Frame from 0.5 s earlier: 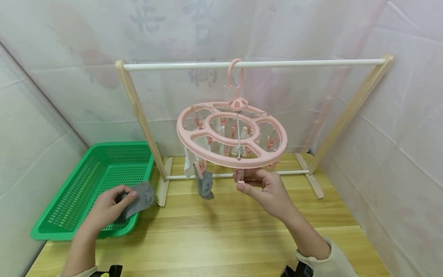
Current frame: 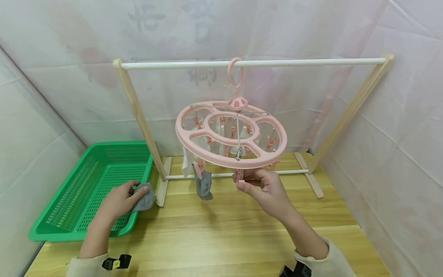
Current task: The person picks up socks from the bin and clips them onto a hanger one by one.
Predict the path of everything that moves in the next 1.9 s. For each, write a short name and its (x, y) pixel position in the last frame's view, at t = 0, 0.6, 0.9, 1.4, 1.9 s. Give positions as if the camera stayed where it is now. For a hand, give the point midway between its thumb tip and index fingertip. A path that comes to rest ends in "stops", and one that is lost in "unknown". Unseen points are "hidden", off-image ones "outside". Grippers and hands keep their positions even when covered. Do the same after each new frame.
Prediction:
gray sock: (142, 199) (136, 193) (143, 185) (166, 191) (196, 195)
left hand: (149, 187) (141, 180) (143, 177) (166, 179) (195, 186)
right hand: (244, 181) (246, 177) (246, 175) (247, 172) (246, 170)

